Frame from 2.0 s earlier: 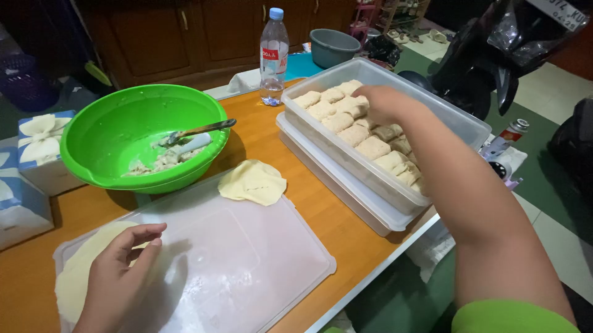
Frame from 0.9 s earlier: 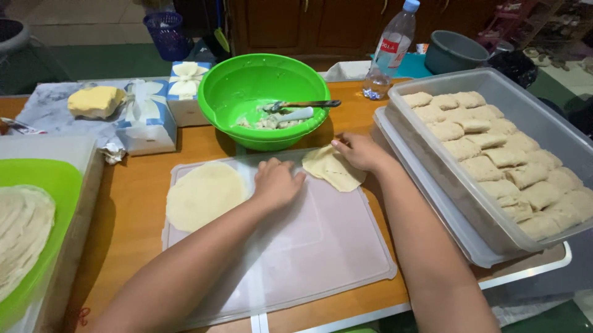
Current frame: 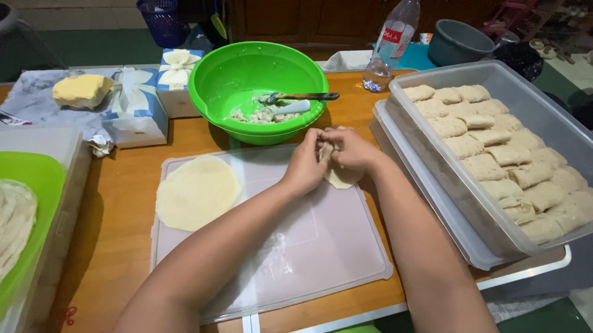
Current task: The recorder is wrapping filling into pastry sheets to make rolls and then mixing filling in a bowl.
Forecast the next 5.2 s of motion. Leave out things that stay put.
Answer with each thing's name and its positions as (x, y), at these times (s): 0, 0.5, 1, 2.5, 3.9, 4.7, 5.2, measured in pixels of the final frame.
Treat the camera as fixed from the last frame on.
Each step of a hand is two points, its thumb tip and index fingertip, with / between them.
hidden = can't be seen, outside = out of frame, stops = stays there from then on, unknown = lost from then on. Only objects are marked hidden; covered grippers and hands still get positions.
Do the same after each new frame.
torn round pastry sheet: (335, 166) (348, 160) (354, 136) (277, 207) (269, 204) (279, 211) (276, 209)
left hand: (330, 150)/(324, 137) (338, 163)/(332, 157) (347, 141)/(342, 131) (271, 169)/(278, 156) (272, 253)/(279, 237) (264, 190)/(262, 175) (270, 187)/(270, 175)
right hand: (334, 155)/(317, 136) (347, 142)/(341, 136) (365, 123)/(363, 116) (302, 183)/(306, 178) (304, 234)/(303, 223) (286, 184)/(284, 177) (291, 174)/(286, 172)

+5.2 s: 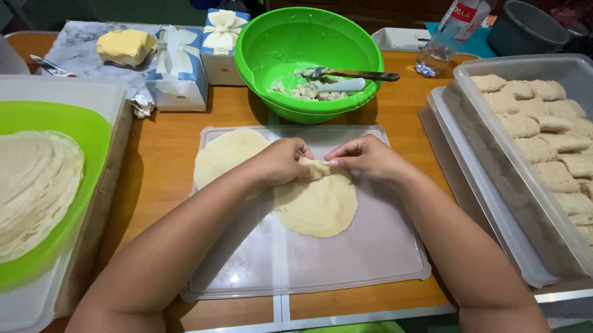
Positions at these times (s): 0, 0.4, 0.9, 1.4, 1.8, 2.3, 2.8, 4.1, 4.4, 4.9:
left hand: (312, 175)/(312, 163) (309, 170)/(319, 149) (313, 172)/(316, 163) (309, 195)/(308, 186) (308, 192)/(308, 186) (308, 188)/(308, 184) (307, 189)/(308, 184) (259, 163)/(264, 151) (303, 196)/(310, 180) (309, 209)/(311, 197)
right hand: (334, 164)/(328, 161) (333, 160)/(327, 151) (335, 156)/(333, 147) (323, 190)/(318, 180) (330, 185)/(324, 179) (323, 187)/(320, 181) (340, 184)/(322, 185) (344, 168)/(328, 156) (340, 165)/(342, 160) (332, 168)/(326, 156)

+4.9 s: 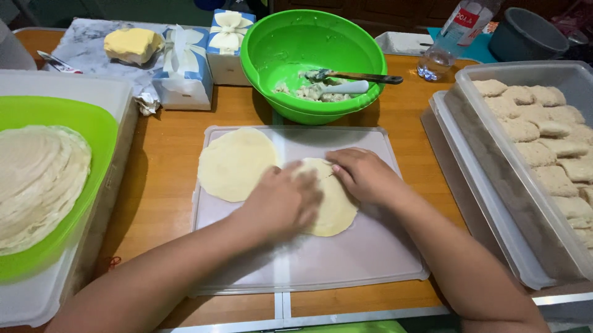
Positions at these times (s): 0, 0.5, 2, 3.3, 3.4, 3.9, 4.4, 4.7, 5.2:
torn round pastry sheet: (329, 200) (319, 198) (319, 201) (340, 179) (336, 199) (324, 198) stops
left hand: (311, 209)/(313, 197) (287, 184)/(282, 177) (298, 182)/(296, 180) (321, 171)/(333, 155) (321, 174)/(332, 159) (312, 169)/(311, 165) (312, 167)/(307, 165) (315, 166)/(305, 165) (310, 166)/(306, 153)
right hand: (334, 168)/(328, 156) (326, 171)/(324, 155) (321, 175)/(317, 174) (358, 188)/(349, 175) (359, 193)/(352, 182) (341, 175)/(335, 171) (337, 178)/(332, 179) (338, 180)/(334, 180) (340, 183)/(338, 167)

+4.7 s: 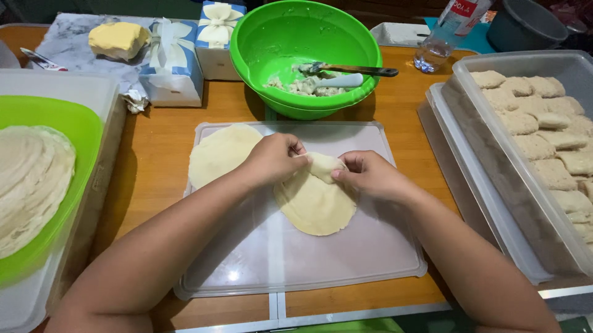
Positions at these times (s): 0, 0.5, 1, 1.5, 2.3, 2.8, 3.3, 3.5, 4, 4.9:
torn round pastry sheet: (317, 195) (319, 195) (323, 198) (320, 199) (318, 202) (318, 201) (324, 202) (329, 203) (328, 201) (318, 196)
left hand: (310, 161)/(300, 160) (305, 161)/(301, 147) (320, 181)/(319, 178) (321, 180)/(319, 177) (320, 179)/(319, 177) (324, 181)/(323, 179) (328, 188)/(317, 183) (327, 207)/(336, 188) (329, 199)/(335, 194) (313, 191)/(316, 173)
right hand: (333, 174)/(329, 175) (335, 178)/(333, 162) (345, 173)/(338, 155) (348, 182)/(347, 172) (342, 185)/(343, 179) (342, 187)/(343, 183) (349, 193)/(361, 191) (353, 189)/(360, 189) (358, 189)/(364, 187) (336, 187)/(334, 175)

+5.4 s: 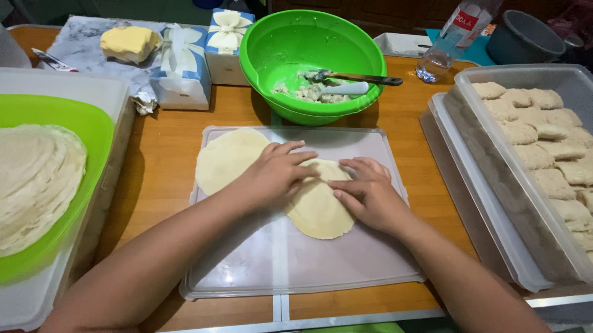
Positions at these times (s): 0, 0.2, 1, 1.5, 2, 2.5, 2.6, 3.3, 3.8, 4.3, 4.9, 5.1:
pale blue plastic spoon: (345, 90) (345, 90) (332, 78) (327, 73) (328, 91) (314, 81) (312, 77) (360, 124) (353, 200) (347, 200) (348, 196) (347, 201)
left hand: (306, 185)/(317, 175) (296, 200)/(309, 188) (284, 158)/(276, 126) (280, 157)/(273, 130) (282, 157)/(274, 133) (282, 158)/(276, 135) (282, 158)/(275, 135) (276, 156)/(272, 130) (281, 167)/(280, 142) (282, 166)/(280, 148) stops
right hand: (338, 197)/(331, 186) (342, 193)/(335, 182) (340, 90)/(344, 83) (357, 70)/(342, 65) (355, 86)/(334, 84) (337, 78)/(326, 77) (338, 75)/(327, 73) (404, 126)/(394, 127) (373, 204)/(372, 193) (383, 204)/(374, 193) (387, 203)/(379, 191) (382, 205)/(373, 194)

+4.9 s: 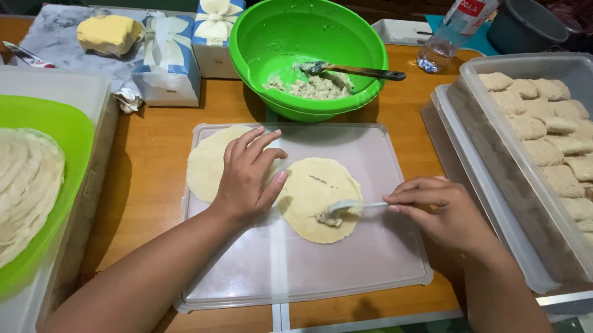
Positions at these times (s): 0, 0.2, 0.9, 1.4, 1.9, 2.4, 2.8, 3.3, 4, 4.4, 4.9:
pale blue plastic spoon: (354, 204) (352, 209) (354, 206) (346, 207) (354, 213) (350, 209) (351, 209) (355, 207) (330, 69) (312, 87) (330, 90)
left hand: (284, 175)/(282, 159) (284, 176)/(282, 158) (286, 176)/(284, 158) (284, 176)/(282, 158) (285, 176)/(283, 158) (286, 175)/(284, 157) (286, 176)/(283, 159) (287, 177)/(285, 159) (299, 195)/(299, 175) (298, 195)/(300, 180) (303, 241)/(290, 220)
right hand: (395, 212)/(387, 199) (390, 214)/(381, 202) (393, 214)/(384, 204) (385, 213)/(373, 202) (395, 216)/(386, 206) (387, 210)/(376, 203) (389, 209)/(378, 203) (392, 208)/(382, 203) (369, 69)/(352, 64) (338, 82)/(322, 78) (355, 213)/(352, 209)

